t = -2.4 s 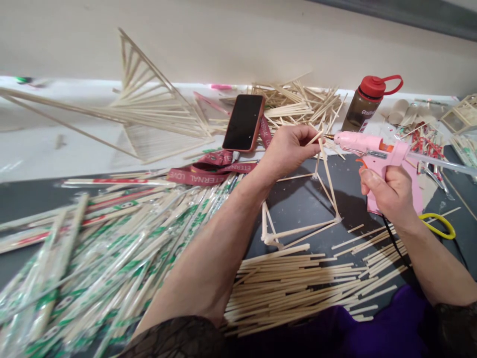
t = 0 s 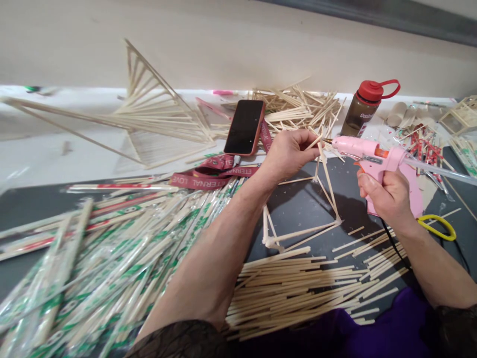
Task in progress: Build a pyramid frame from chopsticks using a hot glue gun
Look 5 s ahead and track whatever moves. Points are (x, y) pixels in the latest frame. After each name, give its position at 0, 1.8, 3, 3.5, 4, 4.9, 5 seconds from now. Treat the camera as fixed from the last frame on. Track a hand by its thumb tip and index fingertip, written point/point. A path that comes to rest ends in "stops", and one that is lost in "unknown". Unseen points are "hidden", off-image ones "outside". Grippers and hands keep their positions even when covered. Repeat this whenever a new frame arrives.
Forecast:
pink hot glue gun: (376, 157) (428, 187) (436, 189) stops
left hand: (323, 153)/(322, 152) (325, 154)/(321, 150) (323, 157)/(320, 153) (321, 156)/(319, 155) (321, 157)/(320, 155) (325, 146)/(328, 140) (326, 145)/(328, 144)
right hand: (358, 175)/(365, 195) (428, 193)/(436, 200) (326, 161)/(328, 168) stops

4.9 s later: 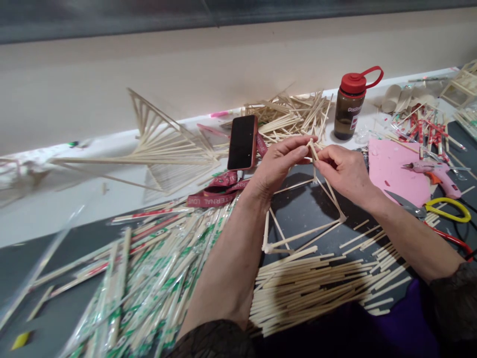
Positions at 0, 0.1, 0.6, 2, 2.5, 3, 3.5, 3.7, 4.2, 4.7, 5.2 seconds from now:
left hand: (311, 148)/(317, 140) (311, 147)/(318, 144) (312, 149)/(315, 137) (313, 150)/(308, 144) stops

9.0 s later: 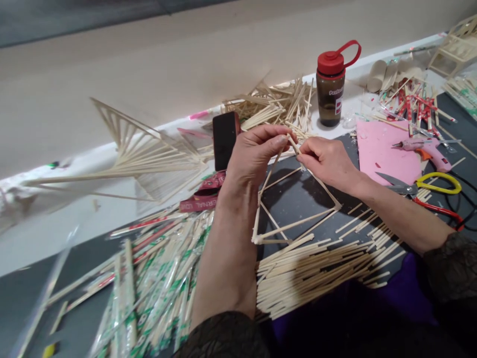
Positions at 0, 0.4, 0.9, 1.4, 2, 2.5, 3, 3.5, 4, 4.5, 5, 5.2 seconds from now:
pink hot glue gun: (426, 148) (426, 148) (426, 148) (426, 148) (426, 148) (426, 148) (426, 148) (426, 148) (426, 148) (421, 149) (427, 130) (432, 113)
left hand: (295, 138)/(288, 134) (294, 138)/(288, 134) (294, 140)/(289, 135) (293, 140)/(288, 131) (291, 140)/(288, 130) (289, 142)/(291, 135) (290, 143)/(292, 139) (291, 143)/(291, 133) (297, 144)/(293, 133) (300, 148)/(296, 138) (299, 151)/(297, 135) (300, 152)/(298, 138)
right hand: (299, 156)/(300, 163) (299, 156)/(301, 162) (299, 157)/(302, 164) (299, 157)/(303, 164) (298, 157)/(303, 165) (298, 156)/(302, 164) (299, 156)/(303, 165) (298, 156)/(303, 165) (322, 147)/(328, 156) (425, 161)/(430, 160) unknown

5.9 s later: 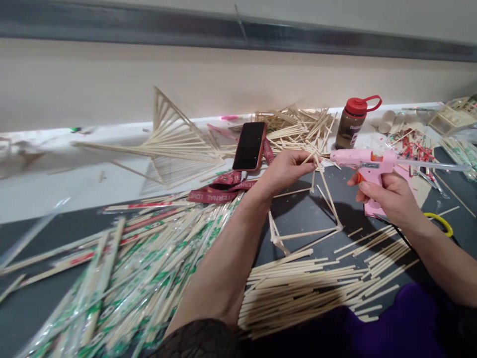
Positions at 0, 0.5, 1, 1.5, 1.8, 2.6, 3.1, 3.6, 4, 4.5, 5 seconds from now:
pink hot glue gun: (371, 164) (367, 164) (363, 165) (362, 165) (362, 166) (363, 167) (362, 168) (364, 166) (363, 167) (364, 167) (392, 156)
right hand: (356, 183)/(352, 183) (351, 182)/(346, 185) (350, 181)/(356, 199) (349, 182)/(356, 196) (348, 182)/(356, 198) (348, 182)/(357, 198) (348, 182)/(357, 199) (349, 182)/(357, 198) (350, 184)/(358, 201) (349, 183)/(358, 201) (372, 173)/(369, 178)

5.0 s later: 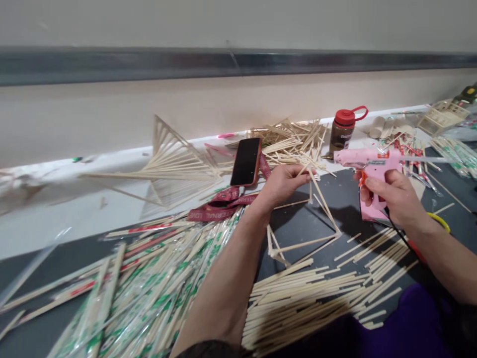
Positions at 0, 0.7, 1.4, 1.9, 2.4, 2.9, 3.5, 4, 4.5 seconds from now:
pink hot glue gun: (376, 162) (425, 186) (415, 190) stops
right hand: (361, 179)/(360, 184) (417, 191)/(421, 190) (329, 189)/(328, 189) (314, 183)/(317, 190) stops

